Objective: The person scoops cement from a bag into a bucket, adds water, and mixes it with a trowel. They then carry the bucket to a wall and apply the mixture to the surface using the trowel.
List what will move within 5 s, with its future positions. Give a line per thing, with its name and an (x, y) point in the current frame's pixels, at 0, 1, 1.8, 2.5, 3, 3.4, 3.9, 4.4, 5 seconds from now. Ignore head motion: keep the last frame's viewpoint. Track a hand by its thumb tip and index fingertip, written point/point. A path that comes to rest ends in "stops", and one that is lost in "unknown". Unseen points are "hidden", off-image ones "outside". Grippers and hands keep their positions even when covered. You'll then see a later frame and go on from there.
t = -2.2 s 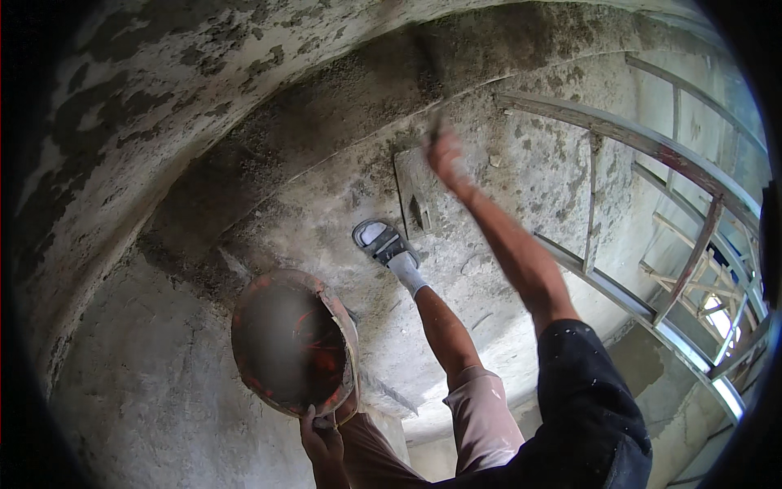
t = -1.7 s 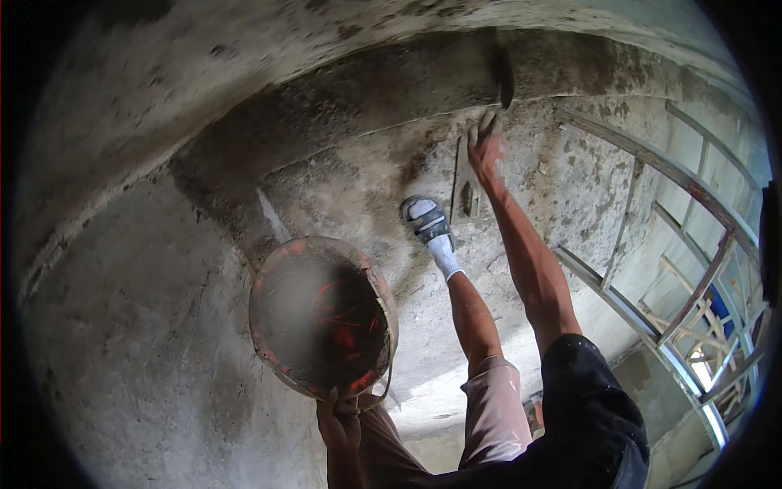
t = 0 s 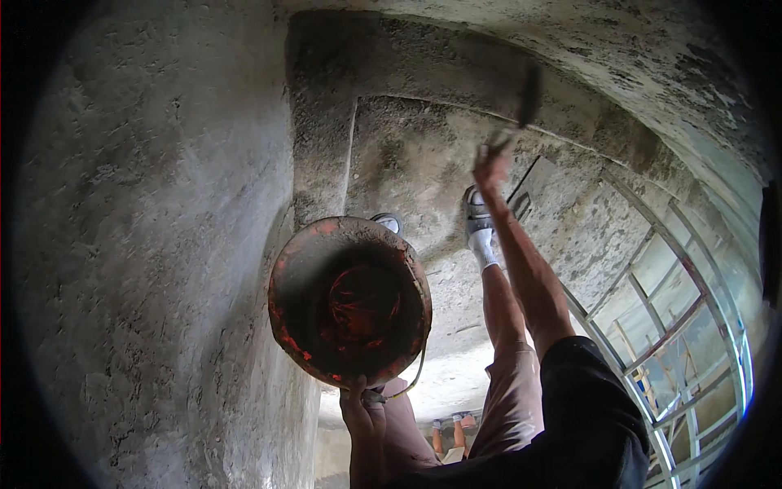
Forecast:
cement-coated orange bucket: (349, 302) (345, 301) (355, 297) (355, 296) (345, 298) (337, 302) (339, 302) (396, 269) (444, 263)
wooden-handled trowel: (523, 112) (420, 69) (509, 114) (518, 119) (527, 101) (448, 78) (366, 59) (357, 154) (343, 154)
left hand: (361, 379)/(348, 360) (363, 377)/(347, 359) (365, 373)/(354, 356) (366, 374)/(354, 355) (353, 371)/(346, 355) (343, 379)/(332, 362) (355, 375)/(344, 360) (428, 329)/(424, 329) (463, 319)/(460, 318)
right hand: (480, 141)/(504, 130) (433, 121)/(431, 101) (492, 142)/(495, 130) (494, 148)/(504, 146) (507, 124)/(510, 115) (403, 117)/(412, 102) (362, 117)/(371, 93) (404, 167)/(393, 157) (378, 144)/(356, 147)

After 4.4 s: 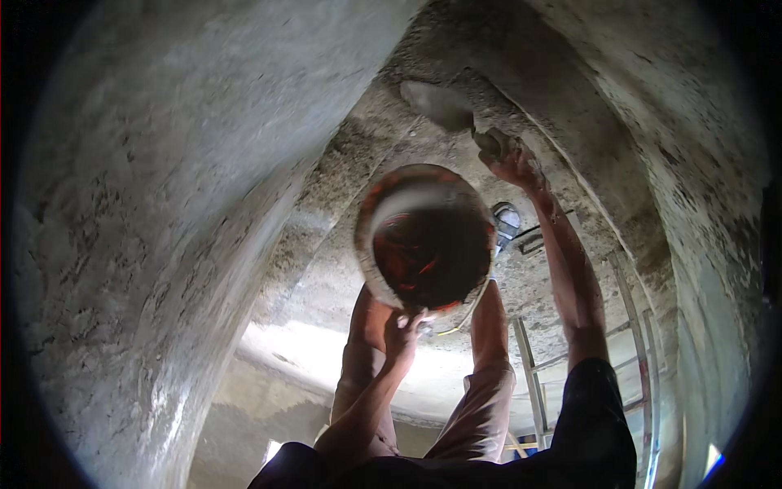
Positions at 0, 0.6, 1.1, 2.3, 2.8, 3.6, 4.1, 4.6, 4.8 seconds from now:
cement-coated orange bucket: (425, 240) (469, 259) (443, 238) stops
wooden-handled trowel: (455, 115) (433, 106) (484, 64) (481, 60) (499, 57) (515, 66) (519, 80) (580, 125) (573, 80)
left hand: (427, 312)/(421, 309) (460, 318)/(455, 316) (450, 303)/(446, 302) (448, 300)/(441, 298) stops
right hand: (489, 153)/(486, 139) (469, 118)/(451, 108) (513, 90)/(513, 84) (507, 70)/(504, 67) (527, 62)/(529, 80) (545, 74)/(534, 81) (549, 95)/(551, 102) (598, 143)/(607, 142) (589, 91)/(596, 89)

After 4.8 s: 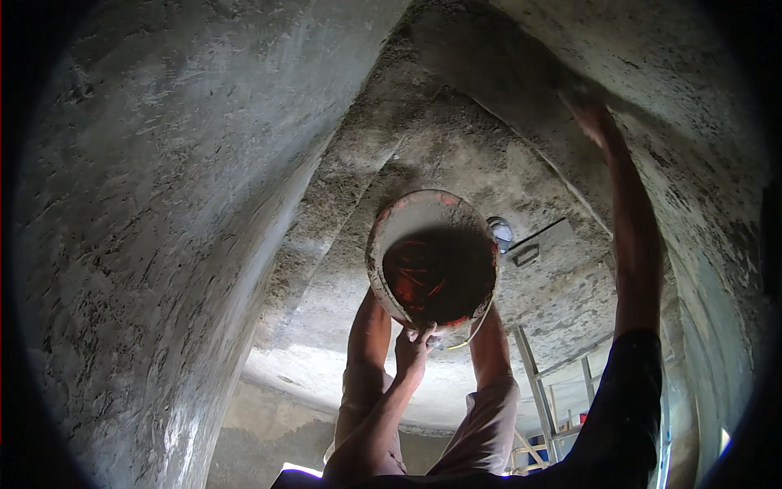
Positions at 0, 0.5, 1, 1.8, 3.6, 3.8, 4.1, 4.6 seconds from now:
cement-coated orange bucket: (433, 260) (419, 256) (405, 205) (416, 193) stops
wooden-handled trowel: (550, 86) (472, 46) (492, 95) (471, 76) (490, 30) (492, 54) (454, 142) (473, 52)
left hand: (438, 322)/(430, 319) (427, 322)/(423, 321) (404, 283)/(395, 276) (414, 272)/(404, 264) (422, 274)/(409, 265) stops
right hand: (567, 96)/(574, 92) (503, 70)/(502, 51) (515, 147)/(521, 124) (489, 87)/(495, 80) (541, 57)/(518, 43) (523, 93)/(534, 73) (505, 176)/(508, 155) (489, 60)/(494, 63)

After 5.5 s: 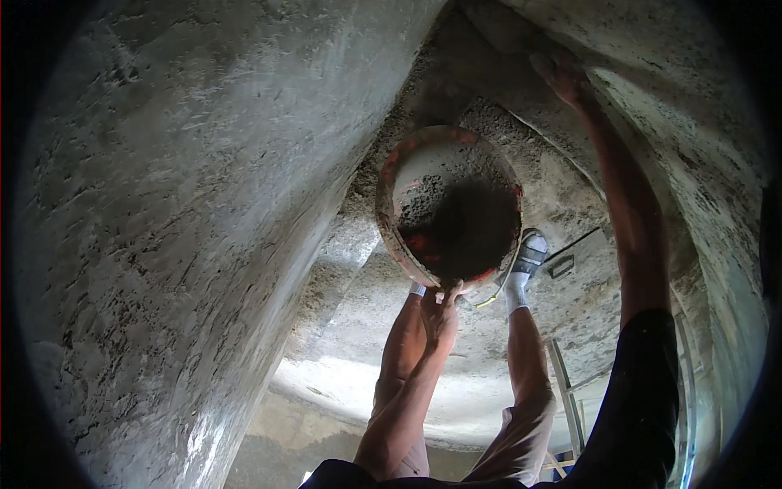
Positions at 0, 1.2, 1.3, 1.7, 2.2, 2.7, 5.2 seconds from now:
cement-coated orange bucket: (448, 208) (434, 232) (433, 231) (446, 233) (451, 234) (437, 256) (459, 256)
wooden-handled trowel: (516, 42) (510, 149) (509, 147) (514, 160) (507, 225) (480, 175) (627, 162)
left hand: (458, 282)/(450, 279) (438, 302)/(427, 293) (435, 302)/(424, 293) (443, 297)/(436, 290) (449, 296)/(446, 289) (437, 323)/(431, 320) (450, 318)/(439, 302)
right hand: (534, 69)/(543, 51) (540, 165)/(534, 154) (532, 165)/(529, 153) (526, 180)/(532, 163) (538, 248)/(542, 225) (518, 175)/(508, 169) (592, 190)/(592, 172)

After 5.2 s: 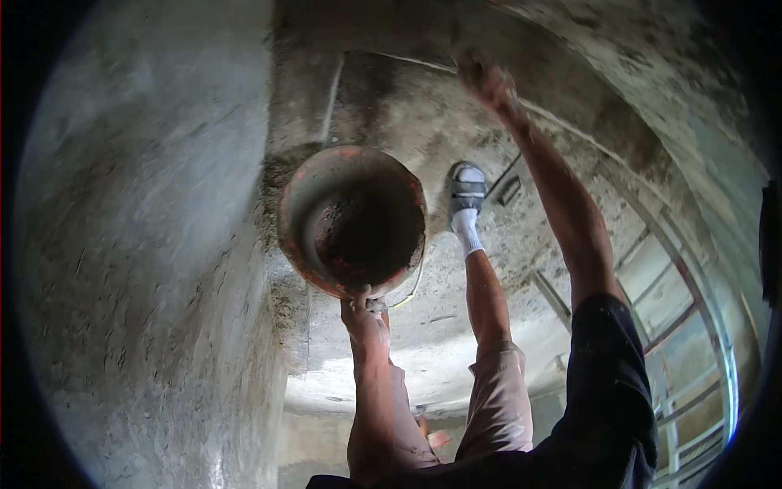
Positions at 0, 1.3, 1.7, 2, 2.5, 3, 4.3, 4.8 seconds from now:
cement-coated orange bucket: (352, 222) (300, 247) (325, 218) (325, 215) (323, 219) (333, 210) (311, 221) (337, 206)
wooden-handled trowel: (458, 44) (424, 35) stops
rectangular plastering float: (513, 183) (378, 139) (399, 101) (380, 108) (392, 150) (422, 90) (366, 130) (442, 129)
left hand: (366, 287)/(353, 276) (329, 307)/(319, 302) (346, 285)/(346, 281) (348, 283)/(332, 276) (345, 281)/(334, 273) (350, 274)/(347, 271) (333, 283)/(323, 277) (352, 270)/(341, 263)
right hand: (478, 108)/(471, 90) (409, 149)/(395, 145) (439, 85)/(412, 75) (431, 95)/(402, 88) (448, 149)/(424, 153) (437, 106)/(442, 94) (404, 152)/(396, 135) (453, 141)/(452, 132)

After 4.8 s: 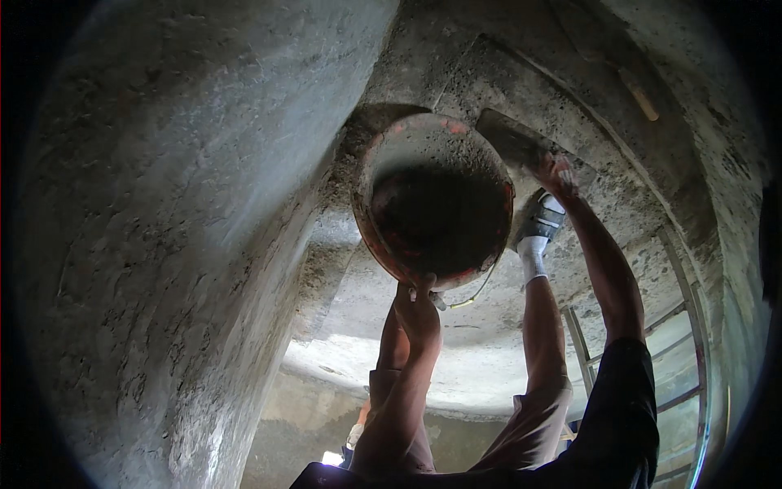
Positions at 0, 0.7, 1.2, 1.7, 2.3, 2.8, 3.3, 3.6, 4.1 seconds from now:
cement-coated orange bucket: (433, 203) (424, 205) (409, 208) (404, 209) (404, 208) (398, 207) (406, 209) (398, 211) (417, 204)
rectangular plastering float: (533, 149) (511, 102) (489, 134) (480, 97) (522, 126) (492, 102) (494, 104) (480, 108) (493, 163)
left hand: (433, 277)/(418, 265) (427, 281)/(414, 270) (411, 279)/(406, 273) (413, 283)/(401, 275) (411, 286)/(401, 280) (407, 285)/(396, 279) (415, 285)/(401, 277) (410, 286)/(396, 276) (413, 277)/(408, 268)
right hand: (535, 164)/(537, 154) (517, 108)/(520, 91) (504, 142)/(507, 125) (489, 105)/(496, 95) (529, 144)/(533, 138) (519, 106)/(503, 100) (510, 94)/(494, 89) (515, 104)/(496, 96) (540, 172)/(518, 166)

